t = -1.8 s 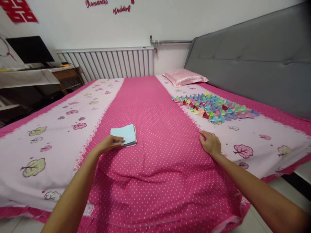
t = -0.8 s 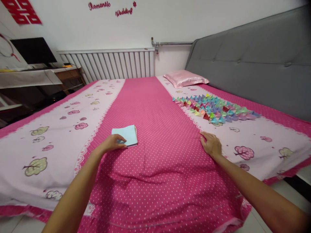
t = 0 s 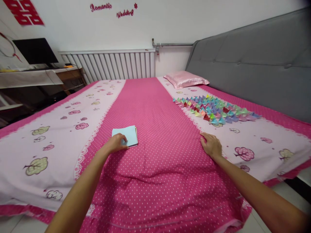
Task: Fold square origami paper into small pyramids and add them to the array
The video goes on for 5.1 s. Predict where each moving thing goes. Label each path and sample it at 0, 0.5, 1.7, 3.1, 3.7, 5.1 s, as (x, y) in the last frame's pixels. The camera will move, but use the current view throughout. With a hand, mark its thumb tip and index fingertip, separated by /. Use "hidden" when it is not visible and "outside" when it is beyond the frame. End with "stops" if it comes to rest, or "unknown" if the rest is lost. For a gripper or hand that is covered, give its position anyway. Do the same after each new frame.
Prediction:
light blue origami paper sheet: (126, 135) (125, 135) (164, 119) (163, 122) (165, 123) (165, 117)
left hand: (128, 147)/(126, 142) (128, 146)/(125, 144) (168, 124)/(168, 126) (165, 124)/(161, 118) (153, 121)/(151, 119) (155, 111)/(151, 110)
right hand: (202, 138)/(201, 133) (202, 138)/(200, 133) (202, 137)/(200, 132) (161, 121)/(161, 117) (172, 119)/(172, 115) (172, 116)/(173, 115)

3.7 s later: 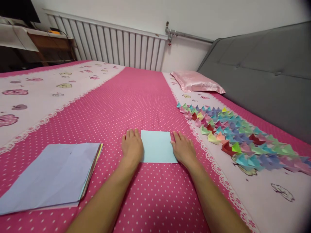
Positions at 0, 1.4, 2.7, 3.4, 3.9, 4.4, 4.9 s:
light blue origami paper sheet: (157, 146) (160, 136) (159, 140) (161, 144) (162, 142) (162, 136) (165, 136)
left hand: (138, 138)/(137, 132) (143, 124)/(139, 119) (157, 145)/(157, 133) (144, 141)/(152, 139) (144, 149)/(153, 141) (152, 138)/(150, 139) (156, 139)/(157, 128)
right hand: (172, 141)/(173, 132) (173, 136)/(176, 136) (154, 143)/(153, 131) (180, 148)/(173, 140) (176, 147)/(171, 143) (171, 141)/(172, 142) (169, 141)/(171, 127)

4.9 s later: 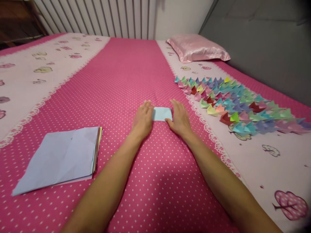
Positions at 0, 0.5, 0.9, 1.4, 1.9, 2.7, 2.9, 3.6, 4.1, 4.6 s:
light blue origami paper sheet: (161, 114) (156, 114) (154, 115) (155, 114) (149, 112) (152, 115) (152, 108) (158, 113) (158, 118) (162, 122)
left hand: (152, 117)/(152, 107) (158, 125)/(155, 114) (146, 120)/(142, 111) (141, 112)/(139, 112) (145, 108)/(150, 110) (149, 113)/(153, 112) (147, 109)/(156, 109) (160, 118)/(164, 120) (155, 112)/(156, 118) (157, 113)/(156, 123)
right hand: (165, 118)/(166, 105) (158, 124)/(155, 113) (158, 125)/(162, 111) (167, 120)/(162, 110) (161, 118)/(155, 118) (157, 119)/(154, 118) (159, 116)/(156, 114) (160, 114)/(166, 104) (160, 114)/(159, 111) (165, 110)/(165, 115)

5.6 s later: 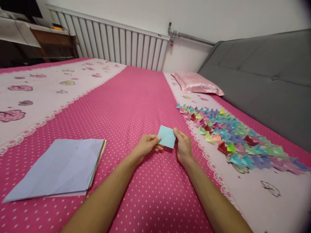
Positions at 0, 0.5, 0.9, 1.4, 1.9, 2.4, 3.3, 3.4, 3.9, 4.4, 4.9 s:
light blue origami paper sheet: (167, 137) (166, 141) (166, 143) (160, 140) (159, 141) (160, 139) (159, 127) (159, 128) (155, 129) (155, 127) (157, 128)
left hand: (164, 138)/(165, 143) (162, 137)/(161, 145) (163, 138)/(161, 142) (156, 131)/(156, 135) (156, 130)/(154, 136) (153, 126)/(157, 134) (159, 128)/(162, 128) (155, 126)/(157, 125) (154, 128)/(155, 126) (162, 136)/(162, 130) (163, 135)/(163, 132)
right hand: (174, 129)/(172, 134) (168, 133)/(167, 132) (169, 131)/(168, 134) (167, 135)/(166, 132) (168, 138)/(164, 132) (165, 135)/(165, 133) (158, 138)/(156, 134) (158, 140)/(159, 131) (164, 140)/(160, 135) (164, 137)/(162, 135) (166, 134)/(171, 125)

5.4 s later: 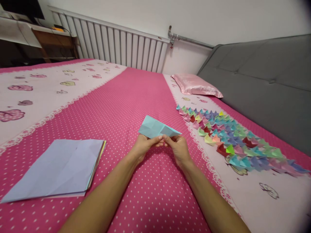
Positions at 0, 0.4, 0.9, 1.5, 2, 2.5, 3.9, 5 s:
light blue origami paper sheet: (157, 128) (156, 128) (154, 127) (158, 128) (160, 128) (160, 130) (165, 128) (160, 125)
left hand: (163, 136)/(163, 137) (163, 136)/(160, 135) (161, 135)/(160, 134) (155, 139)/(170, 136) (155, 132)/(156, 127) (156, 136)/(158, 128) (171, 139)/(167, 138) (156, 128)/(156, 130)
right hand: (164, 136)/(164, 139) (172, 131)/(172, 136) (176, 129)/(173, 134) unknown

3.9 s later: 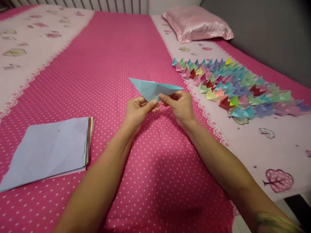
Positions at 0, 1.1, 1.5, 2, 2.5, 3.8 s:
light blue origami paper sheet: (154, 89) (145, 87) (158, 99) (161, 104) (162, 103) (154, 113)
left hand: (162, 102)/(158, 102) (142, 92)/(142, 95) (152, 97)/(152, 104) (154, 101)/(154, 107) (156, 100)/(157, 105) (145, 114)/(156, 108)
right hand: (160, 95)/(163, 99) (166, 95)/(162, 101) (170, 89)/(167, 90) (167, 92)/(166, 89) (154, 104)/(156, 92) (162, 111)/(151, 108)

